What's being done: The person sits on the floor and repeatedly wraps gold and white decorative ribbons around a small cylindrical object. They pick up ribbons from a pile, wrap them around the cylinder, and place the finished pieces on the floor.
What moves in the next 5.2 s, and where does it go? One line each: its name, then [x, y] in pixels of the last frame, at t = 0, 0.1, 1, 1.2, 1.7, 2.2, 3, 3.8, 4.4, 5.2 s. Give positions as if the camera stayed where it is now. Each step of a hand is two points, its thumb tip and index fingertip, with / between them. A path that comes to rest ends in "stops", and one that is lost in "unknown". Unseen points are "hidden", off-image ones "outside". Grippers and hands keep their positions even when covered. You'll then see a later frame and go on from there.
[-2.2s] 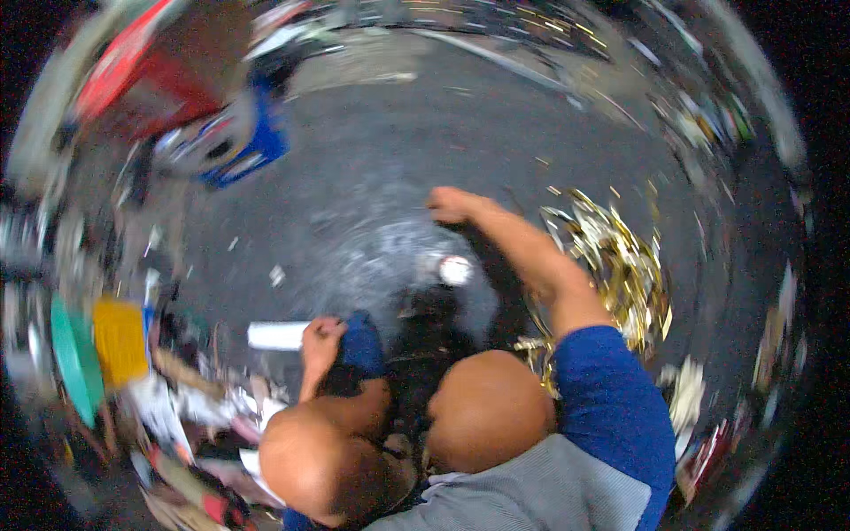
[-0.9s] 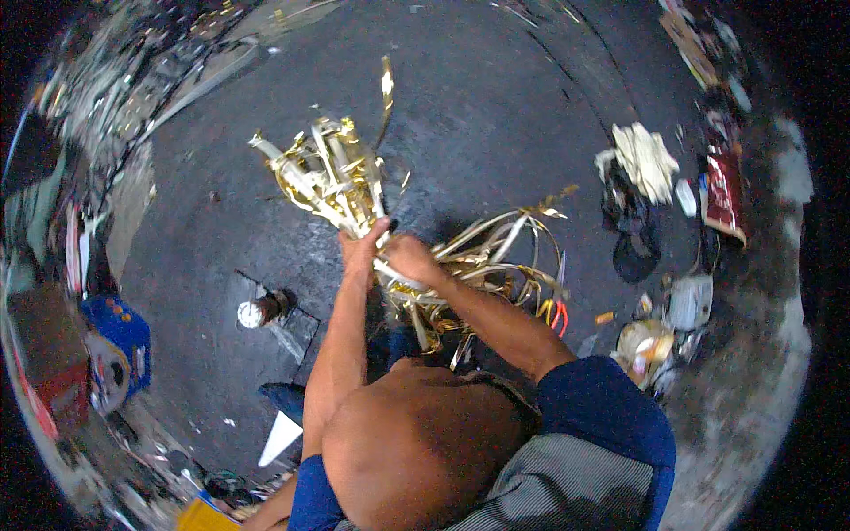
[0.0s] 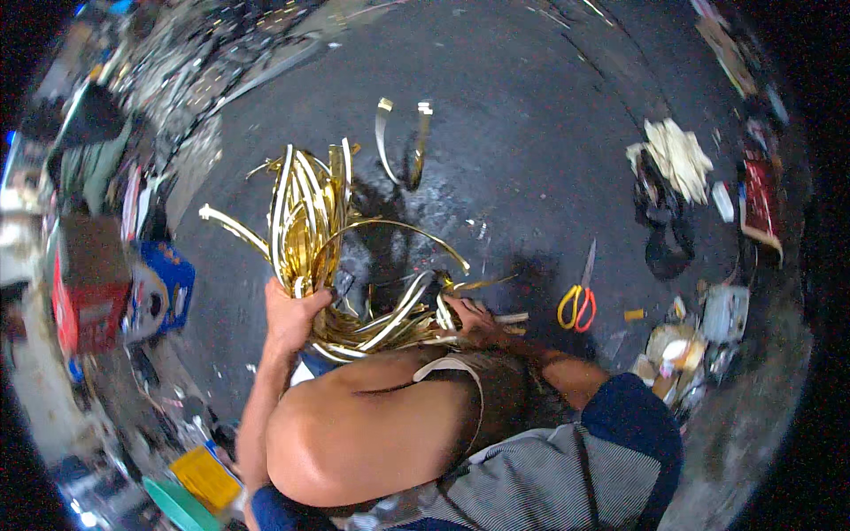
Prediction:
bundle of gold and white ribbons: [325, 272] [311, 278] [273, 374] [257, 382] stops
small cylindrical bottle with white end: [304, 262] [304, 262] [304, 262] [304, 262] [304, 262] [327, 241] [304, 243] [319, 251] stops
gold and white ribbon strip: hidden hidden [400, 195] [400, 195] [277, 341] [298, 280] [306, 305] [325, 270] [320, 274] [330, 202]
left hand: [326, 294]/[320, 273] [311, 314]/[304, 289] [278, 418]/[270, 398] [295, 366]/[284, 355] [257, 375]/[259, 368] [300, 300]/[301, 286] [302, 295]/[302, 272] [317, 271]/[318, 270] [318, 265]/[298, 250] [321, 263]/[301, 247]
right hand: [440, 327]/[443, 305] [439, 324]/[441, 314] [360, 282]/[369, 261] [377, 264]/[383, 246] [273, 303]/[287, 300] [318, 262]/[315, 230] [295, 256]/[293, 231] [317, 261]/[311, 240] [345, 237]/[342, 224] [327, 141]/[337, 128]

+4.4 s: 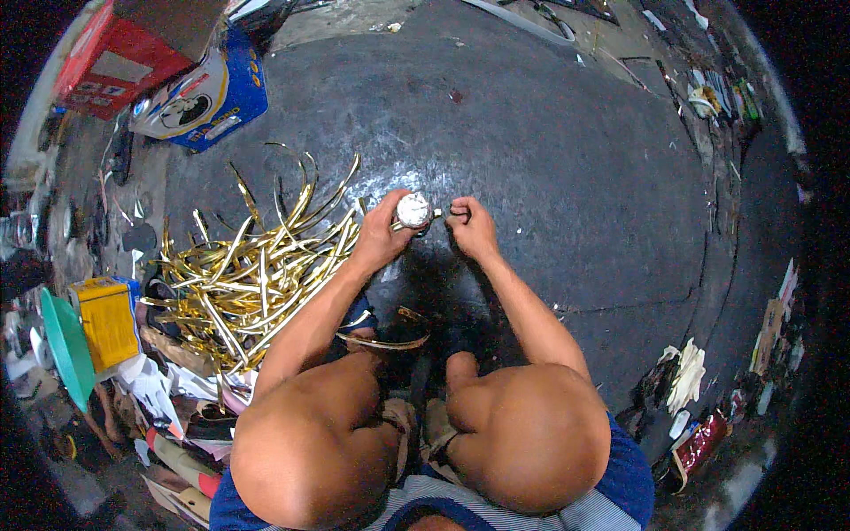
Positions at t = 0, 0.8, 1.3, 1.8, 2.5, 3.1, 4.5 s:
small cylindrical bottle with white end: [414, 211] [418, 213] [427, 215] [427, 215] [450, 182] [456, 198] [430, 215]
gold and white ribbon strip: [396, 227] [496, 196] [699, 14] [603, 164] stops
gold and white ribbon strip: hidden hidden hidden [361, 176] [377, 219] [400, 222] [715, 59]
left hand: [415, 227]/[411, 197] [417, 226]/[414, 196] [404, 221]/[403, 179] [350, 185]/[346, 186] [380, 225]/[389, 207] [392, 221]/[395, 218] [427, 228]/[427, 197]
right hand: [451, 218]/[456, 202] [582, 173]/[602, 178] unknown

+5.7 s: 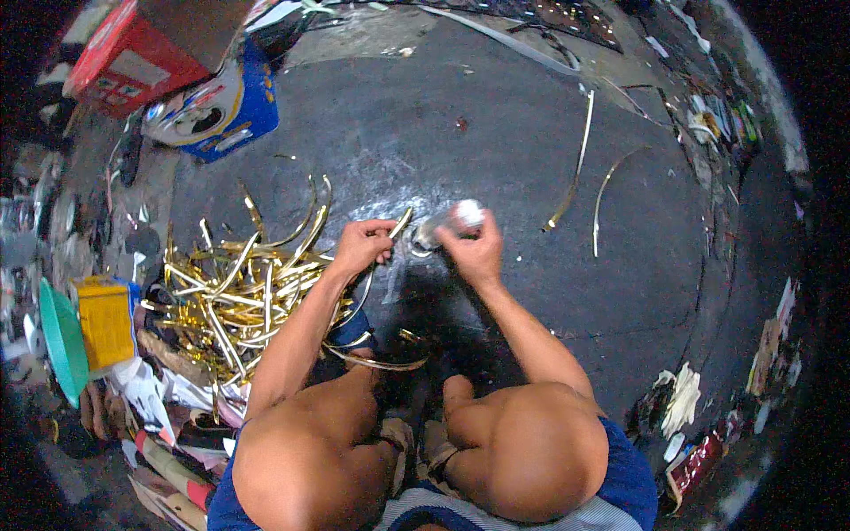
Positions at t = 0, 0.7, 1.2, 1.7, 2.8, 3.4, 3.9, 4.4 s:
small cylindrical bottle with white end: [454, 222] [444, 237] [424, 242] [427, 242] [427, 241] [468, 210] [484, 216] [426, 244]
gold and white ribbon strip: [394, 232] [401, 252] [400, 250] [457, 230] [543, 148] stops
gold and white ribbon strip: hidden hidden hidden hidden [378, 230] [397, 237] [403, 250] [403, 253]
left hand: [389, 243]/[396, 227] [402, 249]/[405, 249] [424, 260]/[429, 226] [421, 254]/[430, 226] [377, 245]/[379, 241] [395, 249]/[407, 228] [402, 253]/[405, 252] [425, 258]/[429, 221]
right hand: [437, 231]/[458, 212] [439, 243]/[463, 216] [442, 251]/[445, 226] [480, 221]/[492, 223] [550, 211]/[560, 214] [456, 219]/[476, 206] [477, 224]/[500, 208] [433, 256]/[437, 229]

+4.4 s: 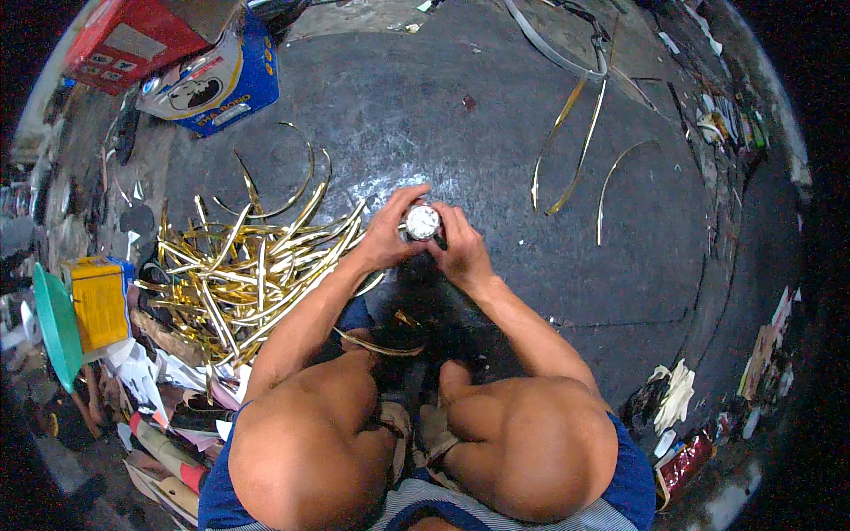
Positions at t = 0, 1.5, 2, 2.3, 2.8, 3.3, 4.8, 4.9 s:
small cylindrical bottle with white end: [422, 223] [424, 221] [424, 221] [456, 203] [483, 200] [423, 218] stops
gold and white ribbon strip: [398, 231] [648, 9] [478, 113] stops
gold and white ribbon strip: hidden [322, 170] [378, 191] [392, 215] [403, 241] [397, 225] hidden outside
left hand: [421, 237]/[427, 199] [343, 180]/[325, 159] [367, 198]/[369, 192] [386, 224]/[395, 207] [394, 245]/[409, 229] [407, 228]/[410, 205] [348, 206]/[331, 182] [320, 206]/[305, 195]
right hand: [429, 235]/[435, 207] [673, 39]/[679, 44] [438, 234]/[454, 200] [437, 210]/[463, 190] [463, 203]/[497, 185] [420, 234]/[435, 199] unknown

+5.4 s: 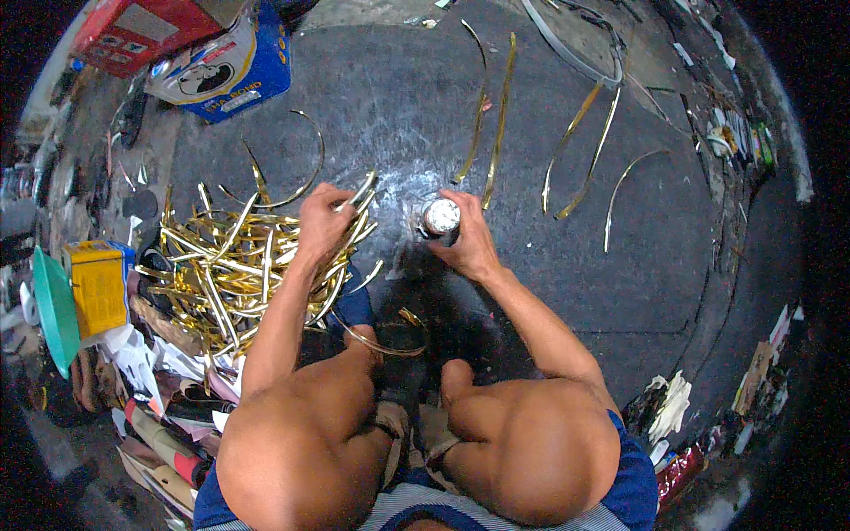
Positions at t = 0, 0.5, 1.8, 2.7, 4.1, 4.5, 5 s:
small cylindrical bottle with white end: [440, 218] [448, 188] [439, 219] [434, 216] [441, 208] [509, 180] [463, 192]
gold and white ribbon strip: [356, 196] [385, 233] [461, 216] outside [408, 81] stops
gold and white ribbon strip: hidden hidden hidden hidden [401, 174] [420, 197] [393, 241]
left hand: [348, 205]/[348, 197] [397, 227]/[410, 204] [437, 231]/[441, 202] [433, 233]/[434, 203] [375, 187]/[379, 183] [402, 211]/[409, 204] [378, 262]/[413, 223]
right hand: [440, 224]/[449, 195] [433, 198]/[463, 177] [454, 219]/[461, 211] outside [432, 227]/[448, 199] [489, 182]/[516, 169] [447, 200]/[473, 181]

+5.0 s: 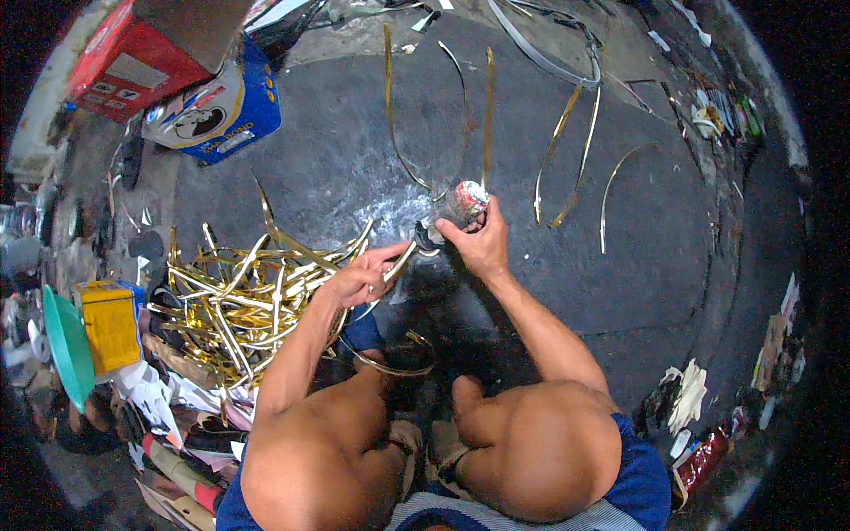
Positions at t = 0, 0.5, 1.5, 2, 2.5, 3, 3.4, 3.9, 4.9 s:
small cylindrical bottle with white end: [454, 214] [497, 218] [440, 243] [420, 245] [450, 240] [450, 240] [441, 229] [438, 193] [434, 239]
gold and white ribbon strip: [396, 265] [417, 247] [458, 236] [540, 192] [705, 74] [669, 220] stops
gold and white ribbon strip: hidden [264, 209] [264, 209] [264, 209] [264, 209] [279, 181] [398, 187] [390, 246] [411, 249]
left hand: [382, 287]/[412, 247] [396, 248]/[401, 249] [435, 258]/[439, 228] [429, 255]/[430, 229] [319, 191]/[290, 176] [288, 196]/[277, 192] [381, 209]/[384, 199] [398, 245]/[408, 220] [430, 260]/[436, 220]
right hand: [442, 222]/[465, 201] [482, 224]/[509, 207] [452, 237]/[457, 226] [668, 163]/[669, 131] [754, 107]/[768, 114] [638, 285]/[635, 284] [442, 251]/[455, 212] [436, 204]/[464, 179] [436, 253]/[449, 227]

